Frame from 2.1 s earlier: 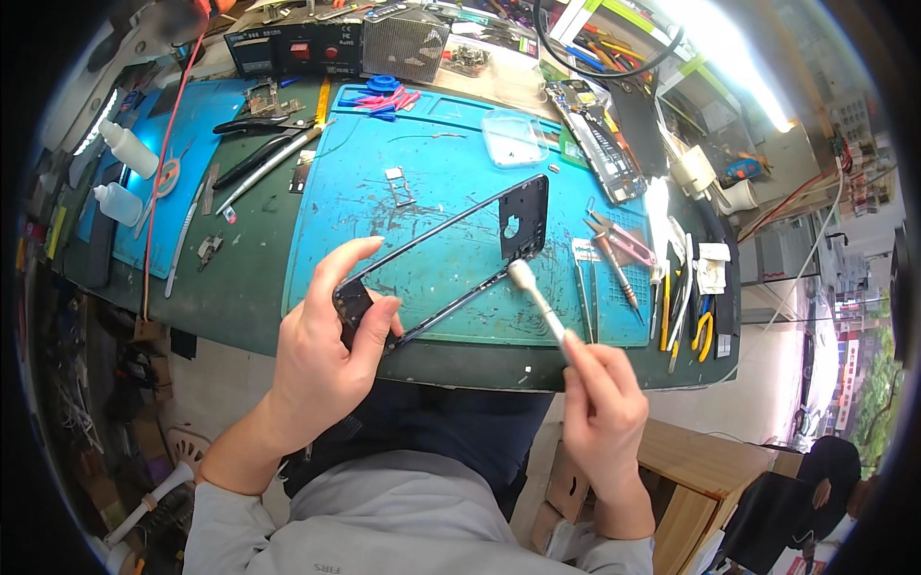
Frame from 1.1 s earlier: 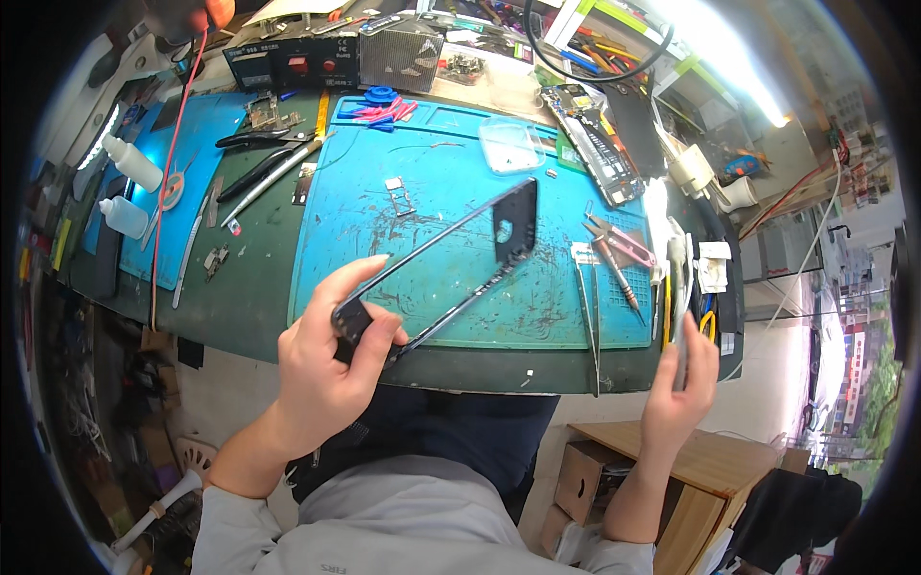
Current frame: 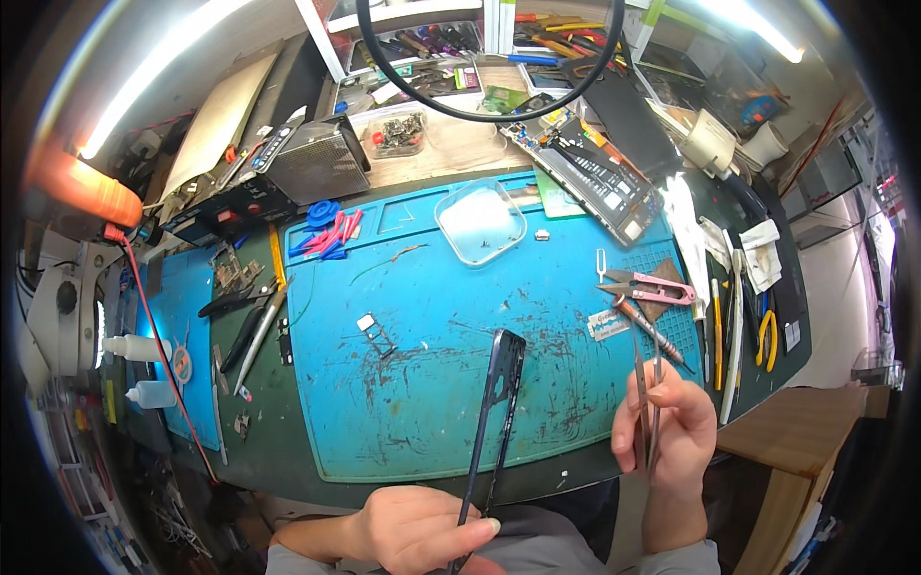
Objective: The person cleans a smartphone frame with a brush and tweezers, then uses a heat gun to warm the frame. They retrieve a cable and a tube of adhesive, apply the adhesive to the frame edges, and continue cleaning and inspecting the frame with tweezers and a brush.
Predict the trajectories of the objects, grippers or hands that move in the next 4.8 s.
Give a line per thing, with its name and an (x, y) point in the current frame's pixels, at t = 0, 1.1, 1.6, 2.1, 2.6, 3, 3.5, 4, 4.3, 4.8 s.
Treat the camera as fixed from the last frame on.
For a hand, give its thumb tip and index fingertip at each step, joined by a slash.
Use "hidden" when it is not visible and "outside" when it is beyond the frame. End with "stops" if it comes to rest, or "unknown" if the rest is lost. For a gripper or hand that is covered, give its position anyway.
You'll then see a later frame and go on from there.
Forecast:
black smartphone frame: (489, 431) (482, 427) (494, 472) (441, 503) (457, 465) (467, 466) (479, 455) stops
long metal tweezers: (648, 410) (622, 455) (587, 515) (596, 551) (549, 501) (545, 479) (558, 486) (561, 490) stops
left hand: outside/(493, 518) (508, 558)/(494, 516) (532, 552)/(523, 544) outside (438, 456)/(453, 448) (445, 457)/(476, 448) (466, 465)/(478, 446) stops
right hand: (656, 407)/(640, 394) (566, 435)/(567, 395) (519, 499)/(547, 476) (524, 496)/(546, 476) (512, 484)/(527, 461) (517, 464)/(533, 399) (522, 469)/(522, 448) unknown

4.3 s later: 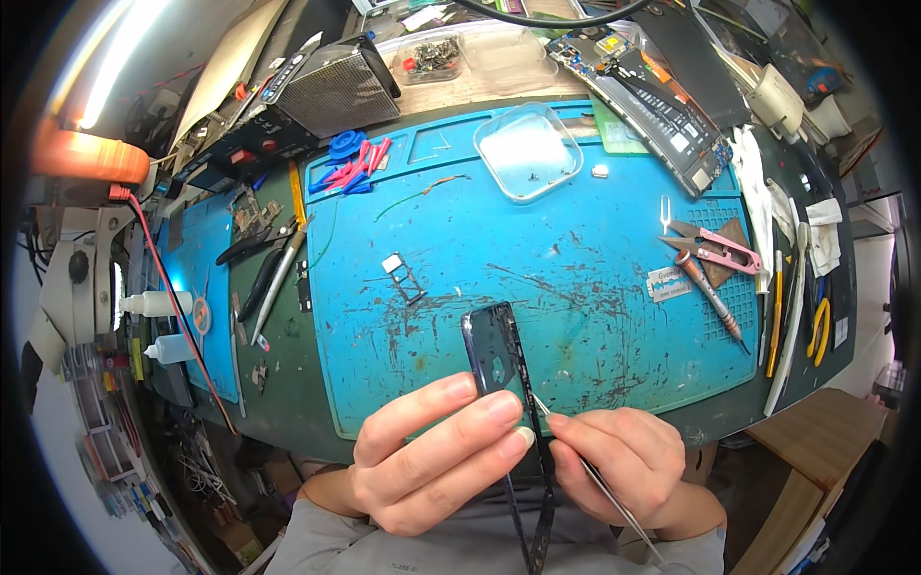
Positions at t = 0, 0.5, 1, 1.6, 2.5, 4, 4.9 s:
long metal tweezers: (599, 482) (597, 480) (589, 472) (587, 469) (607, 461) (596, 448) (662, 430)
left hand: (498, 437)/(516, 421) (494, 437)/(517, 421) (496, 437)/(511, 424) (494, 440)/(512, 426) (489, 436)/(477, 432) (480, 422)/(451, 414) (480, 432)/(494, 436)
right hand: (557, 441)/(558, 418) (549, 438)/(555, 411) (544, 434)/(550, 402) (544, 431)/(549, 398) (545, 420)/(566, 385) (537, 414)/(557, 372) (596, 422)/(640, 368)

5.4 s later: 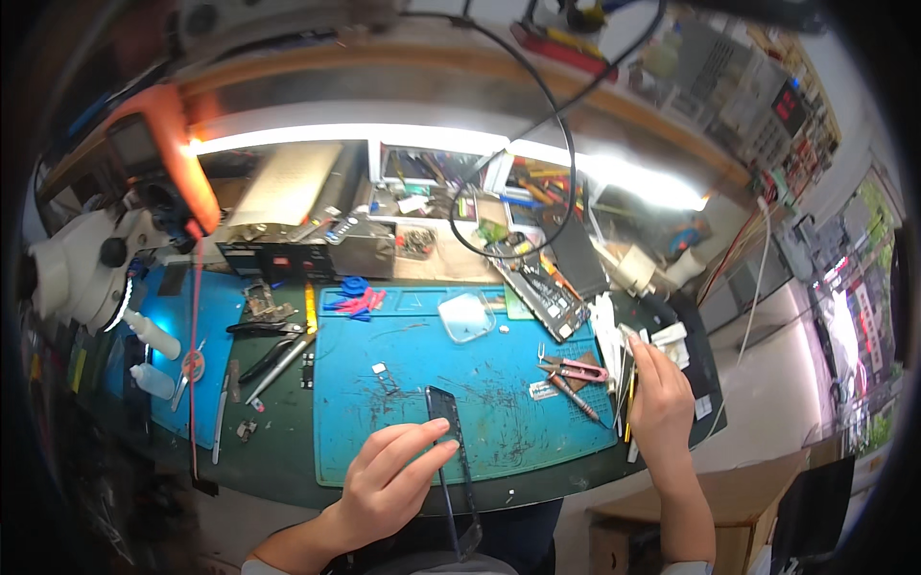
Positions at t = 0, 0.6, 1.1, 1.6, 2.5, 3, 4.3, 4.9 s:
black smartphone frame: (453, 469) (468, 459) (467, 468) (437, 459) stops
black heat gun handpiece with hose: hidden outside outside (648, 399) (588, 372) (575, 386) (565, 391) (566, 388)
left hand: (424, 461)/(450, 444) (446, 451)/(462, 431) (449, 464)/(467, 435) (415, 438)/(438, 418) (417, 440)/(433, 427) stops
right hand: (645, 376)/(636, 341) outside outside (608, 403)/(656, 327) (563, 374)/(592, 316) (585, 388)/(586, 323) (590, 387)/(600, 317) (589, 379)/(599, 317)

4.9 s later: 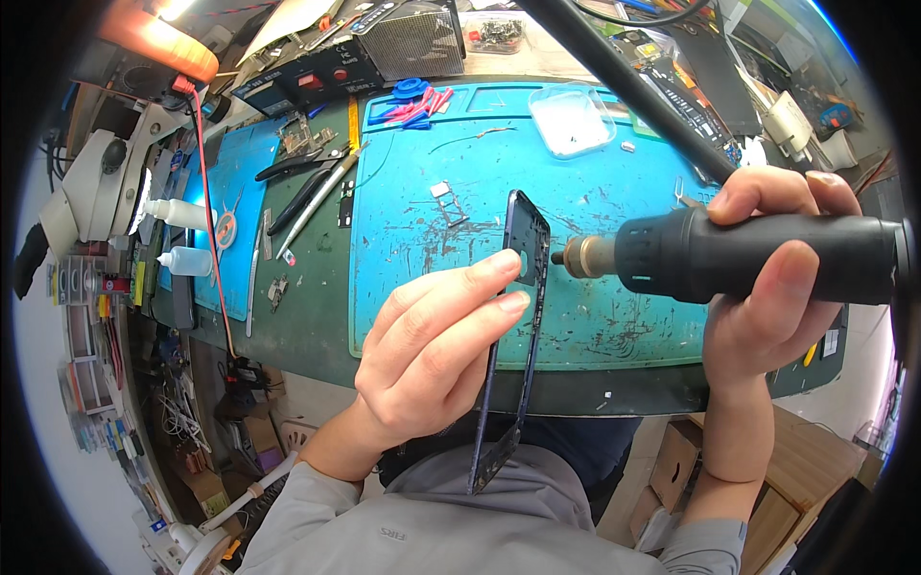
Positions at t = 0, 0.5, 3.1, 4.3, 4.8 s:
black heat gun handpiece with hose: (734, 259) (774, 249) hidden hidden hidden
left hand: (489, 307)/(509, 287) (481, 307)/(503, 291) (273, 456)/(269, 457) outside outside
right hand: (790, 254)/(785, 151) (787, 268)/(779, 171) (173, 418)/(171, 397) (228, 456)/(229, 439) (226, 461)/(226, 456)

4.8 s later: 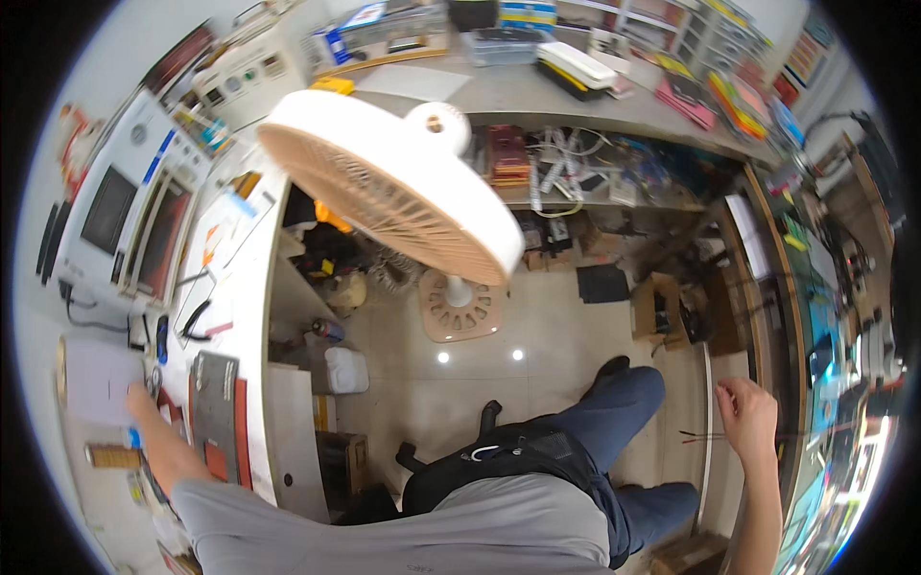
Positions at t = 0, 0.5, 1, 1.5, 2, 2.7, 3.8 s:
small black round lamp with white cable: (568, 155) (568, 155) (568, 155) (568, 155) (547, 152) (673, 488) outside
left hand: (136, 384)/(136, 384) (67, 311)/(72, 318) (640, 298)/(648, 263) (533, 150)/(522, 127) (529, 125)/(518, 126) (725, 454)/(716, 465) outside
right hand: (723, 392)/(726, 390) (702, 431)/(703, 430) (655, 498)/(658, 498) (650, 536)/(649, 535) (647, 537)/(647, 537) (708, 470)/(689, 450) unknown

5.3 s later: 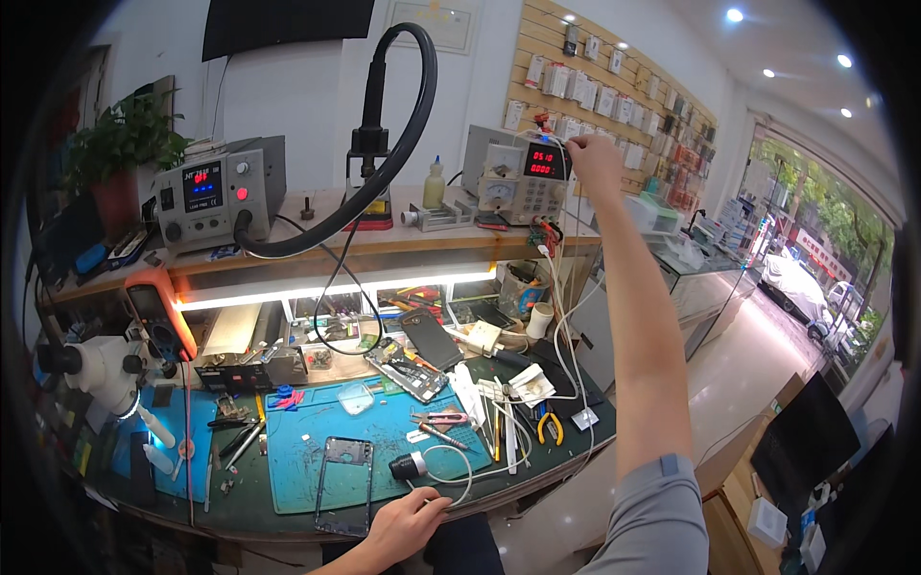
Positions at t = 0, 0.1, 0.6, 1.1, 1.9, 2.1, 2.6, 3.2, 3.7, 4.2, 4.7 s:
black smartphone frame: (345, 486) (345, 486) (345, 486) (345, 486) (345, 486) (347, 486) (328, 474) (328, 474) (328, 474) (328, 474) (331, 463)
small black round lamp with white cable: (409, 466) (409, 465) (410, 466) (405, 465) (414, 473) (428, 468) (416, 470) stops
left hand: (445, 517)/(447, 504) (444, 516)/(446, 501) (443, 515)/(446, 499) (438, 511)/(443, 496) (391, 544)/(323, 503) (376, 543)/(324, 501) (340, 525)/(295, 480) outside outside (344, 517)/(294, 481) (309, 516)/(302, 489)
right hand: (568, 142)/(570, 144) (568, 141)/(569, 142) (576, 139)/(580, 141) (567, 132)/(570, 131) (423, 488)/(408, 459) (438, 486)/(423, 459) (480, 510)/(484, 481) outside outside (505, 502)/(493, 492) (502, 299)/(522, 262)

